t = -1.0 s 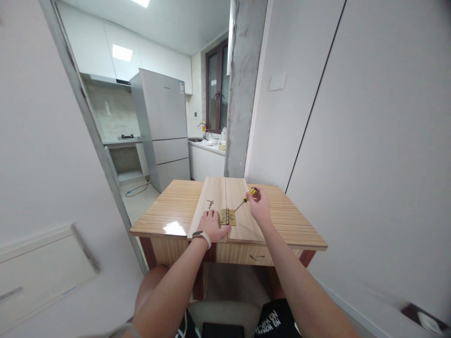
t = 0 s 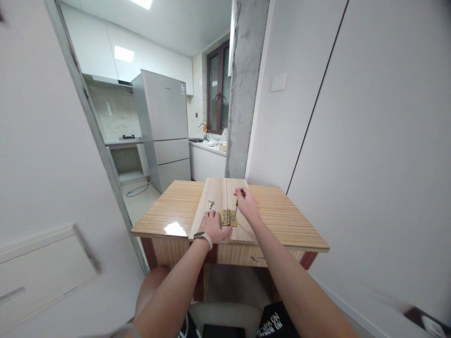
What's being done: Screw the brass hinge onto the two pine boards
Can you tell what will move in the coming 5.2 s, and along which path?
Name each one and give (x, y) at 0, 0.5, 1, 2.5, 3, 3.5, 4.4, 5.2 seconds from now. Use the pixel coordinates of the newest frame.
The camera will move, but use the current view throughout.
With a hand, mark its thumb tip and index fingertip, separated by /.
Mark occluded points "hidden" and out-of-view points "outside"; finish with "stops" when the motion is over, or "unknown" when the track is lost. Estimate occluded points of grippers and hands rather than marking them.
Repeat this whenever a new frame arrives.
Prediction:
right hand: (237, 189)/(235, 192) (236, 184)/(234, 194) (234, 185)/(233, 195) (239, 180)/(236, 191) (233, 181)/(233, 194) (236, 179)/(235, 192) (231, 180)/(233, 193) (229, 182)/(232, 194)

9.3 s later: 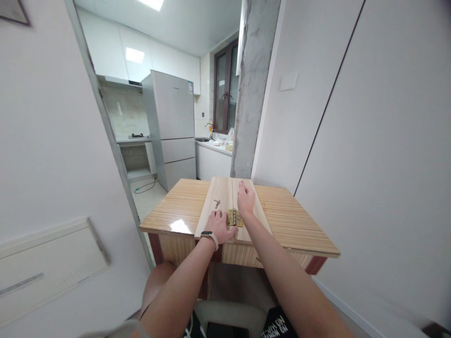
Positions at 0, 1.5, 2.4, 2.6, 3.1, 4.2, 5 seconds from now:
right hand: (242, 181)/(241, 194) (236, 182)/(240, 194) (233, 183)/(236, 195) (236, 181)/(236, 194) (228, 187)/(237, 198) unknown

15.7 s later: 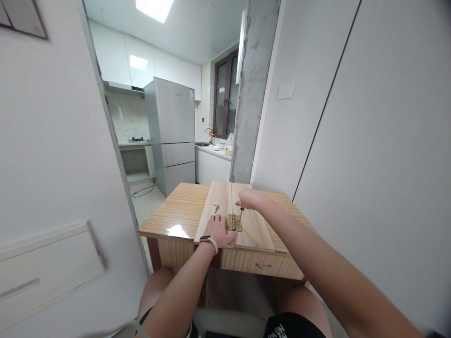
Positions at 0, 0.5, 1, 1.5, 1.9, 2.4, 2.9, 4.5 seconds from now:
right hand: (234, 207)/(242, 202) (242, 212)/(241, 207) (237, 205)/(242, 201) (237, 208)/(239, 203) (236, 204)/(240, 200) (237, 210)/(236, 204) (237, 207)/(238, 203) (234, 203)/(240, 200)

